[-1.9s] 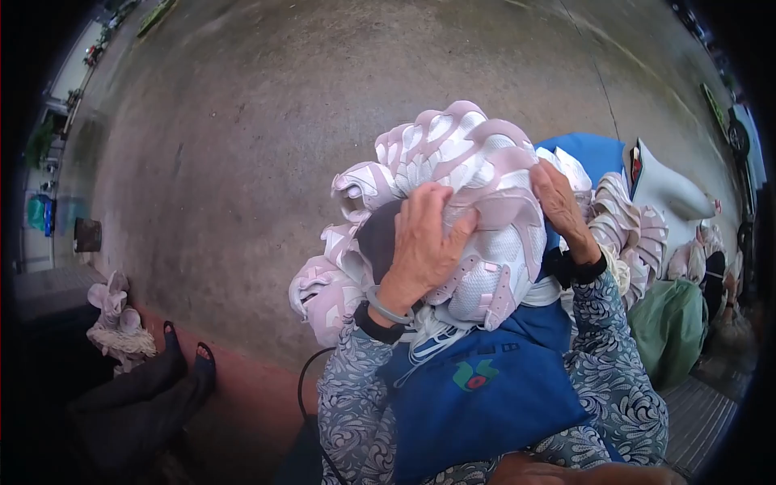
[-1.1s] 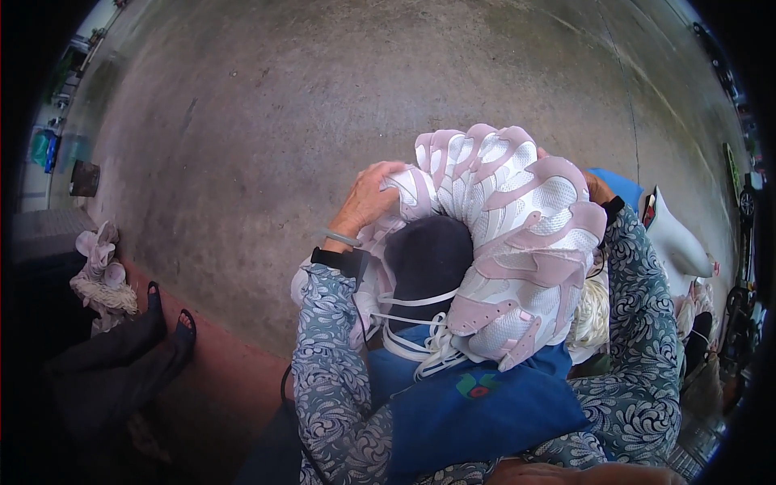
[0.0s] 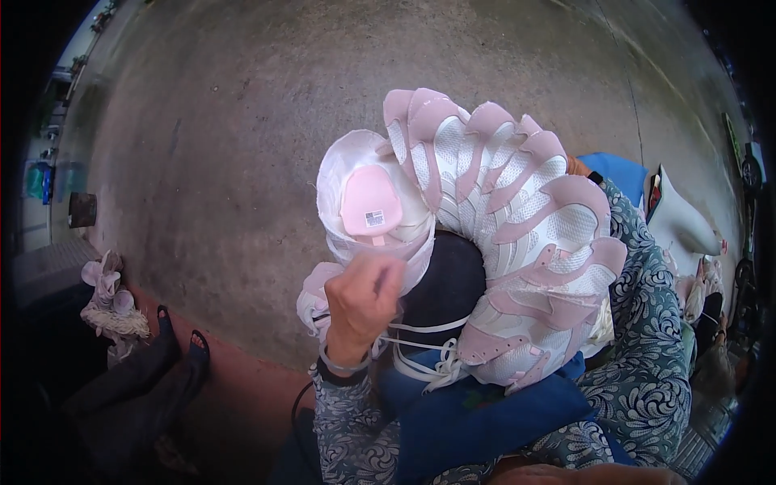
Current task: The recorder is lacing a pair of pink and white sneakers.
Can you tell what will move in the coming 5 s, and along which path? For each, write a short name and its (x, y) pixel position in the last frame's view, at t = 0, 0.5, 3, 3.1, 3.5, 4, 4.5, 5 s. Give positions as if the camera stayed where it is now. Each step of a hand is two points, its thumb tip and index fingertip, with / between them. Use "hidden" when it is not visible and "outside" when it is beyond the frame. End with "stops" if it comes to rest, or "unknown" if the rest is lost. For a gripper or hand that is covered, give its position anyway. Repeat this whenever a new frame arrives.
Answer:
stack of pink and white shoe uppers: hidden hidden (540, 244) (537, 246) (543, 244) (544, 232) (534, 229) (491, 227)
pink and white shoe upper: (373, 206) (381, 203) (413, 176) stops
left hand: (401, 267)/(392, 259) (407, 258)/(387, 236) (516, 365)/(523, 293) (509, 363)/(507, 286) (482, 351)/(495, 284) (497, 276)/(479, 218) (516, 156)/(493, 143) (477, 176)/(474, 172)

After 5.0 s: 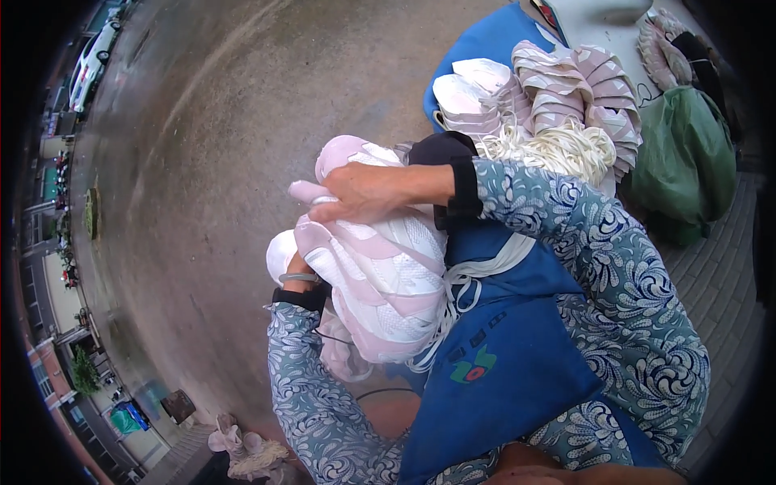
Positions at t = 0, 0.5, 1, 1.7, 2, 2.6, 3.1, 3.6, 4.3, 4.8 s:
stack of pink and white shoe uppers: (376, 249) (377, 252) (378, 251) (371, 233) (368, 243) (380, 226) (389, 235) (367, 270) (360, 253) (328, 269)
left hand: (337, 216)/(342, 204) (339, 310)/(340, 313) (440, 332)/(408, 321) (395, 295)/(361, 273) (394, 292)/(355, 260) (441, 305)/(441, 289) (447, 320)/(446, 307) (389, 353)/(375, 334) (401, 330)/(371, 314) (359, 370)/(324, 345)
right hand: (320, 216)/(343, 203) (339, 171)/(352, 172) (333, 172)/(349, 173) (395, 188)/(385, 134) (403, 260)/(373, 198) (430, 273)/(418, 202) (393, 212)/(383, 159) (311, 191)/(315, 184) (402, 211)/(407, 191) (339, 314)/(325, 271)

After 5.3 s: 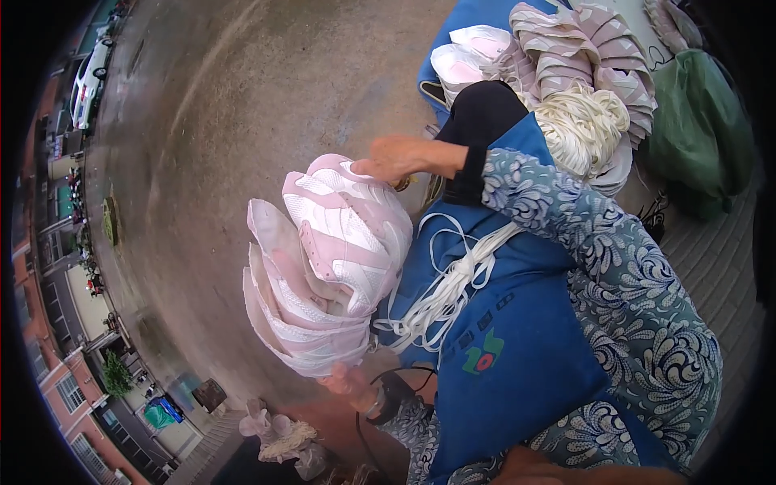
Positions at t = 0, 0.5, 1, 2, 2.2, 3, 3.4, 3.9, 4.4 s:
stack of pink and white shoe uppers: (330, 261) (328, 264) (320, 259) (321, 261) (320, 262) (360, 201) (364, 203) (379, 197) (389, 206)
left hand: (338, 366)/(312, 343) (335, 368)/(309, 344) (322, 372)/(306, 340) (320, 370)/(306, 341) (324, 374)/(307, 344) (403, 268)/(362, 249) (422, 261)/(402, 245) (462, 243)/(451, 213) (374, 251)/(355, 247)
right hand: (360, 162)/(384, 168) (360, 177)/(372, 186) (355, 249)/(368, 195) (366, 169)/(360, 189) (368, 183)/(367, 190) (408, 141)/(415, 156) (364, 219)/(350, 151) (428, 218)/(410, 205) (427, 200)/(410, 182)

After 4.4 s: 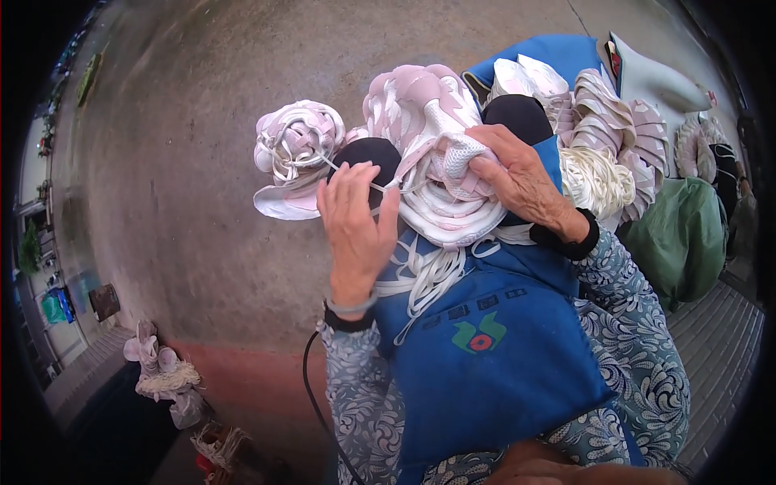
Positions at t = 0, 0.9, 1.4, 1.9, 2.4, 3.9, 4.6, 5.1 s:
stack of pink and white shoe uppers: (434, 152) (438, 141) (429, 139) (424, 145) (433, 145) (429, 149) (429, 136) (405, 128)
left hand: (392, 190)/(374, 175) (445, 203)/(420, 163) (447, 196)/(441, 150) (431, 223)/(447, 183) (435, 217)/(430, 163) (425, 204)/(407, 174) (426, 180)/(420, 182) (453, 172)/(427, 131)
right hand: (481, 163)/(467, 141) (495, 196)/(483, 161) (494, 195)/(480, 158) (480, 219)/(468, 170) (477, 219)/(468, 162) (470, 155)/(465, 111) (468, 201)/(434, 176) (463, 169)/(442, 142)

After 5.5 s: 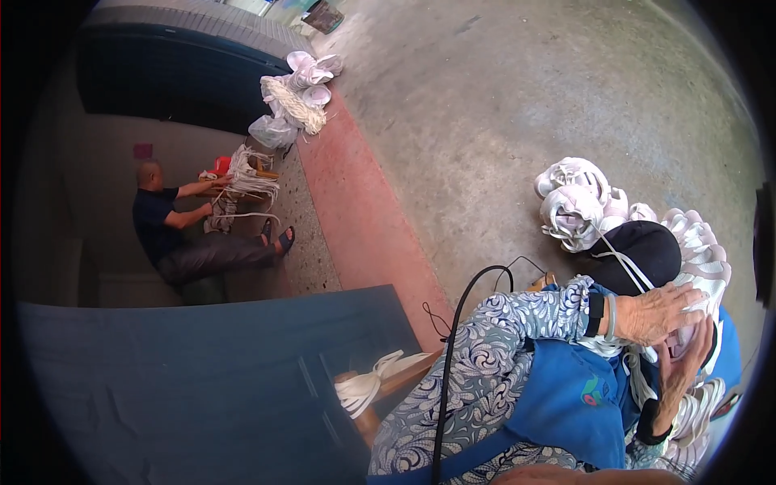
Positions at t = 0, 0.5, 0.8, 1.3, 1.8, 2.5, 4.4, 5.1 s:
left hand: (670, 341)/(697, 317) (662, 339)/(689, 309) (665, 337)/(691, 307) (668, 349)/(680, 337) (665, 340)/(684, 319) (664, 292)/(678, 278) (669, 321)/(691, 299) (656, 331)/(681, 318)
right hand: (676, 339)/(704, 315) (684, 340)/(705, 319) (680, 342)/(701, 322) (682, 349)/(701, 331) (677, 338)/(693, 320) (687, 324)/(696, 302) (711, 252)/(718, 255) (665, 359)/(695, 333)

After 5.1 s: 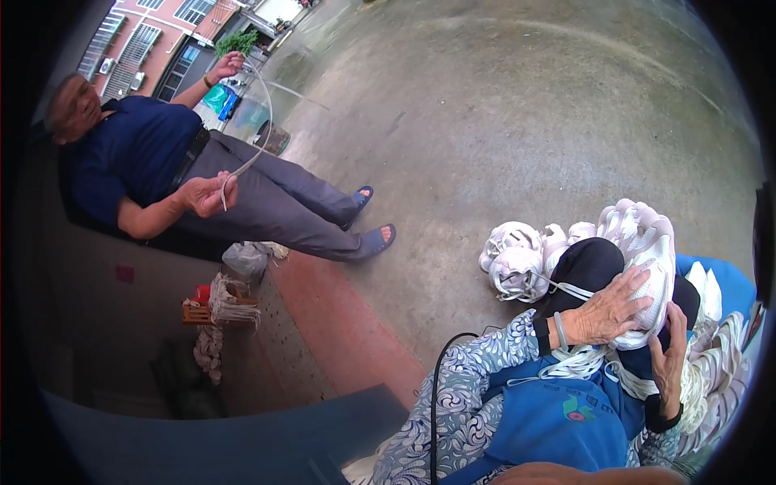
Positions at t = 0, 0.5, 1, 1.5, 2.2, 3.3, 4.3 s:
stack of pink and white shoe uppers: (643, 264) (645, 270) (659, 269) (641, 270) (637, 276) (656, 278) (657, 271)
left hand: (630, 326)/(647, 301) (631, 326)/(648, 300) (621, 317)/(637, 275) (641, 225)/(625, 202) (655, 224)/(650, 202) (610, 316)/(627, 283) (598, 343)/(635, 301)
right hand: (652, 344)/(671, 303) (659, 324)/(669, 297) (657, 325)/(669, 299) unknown

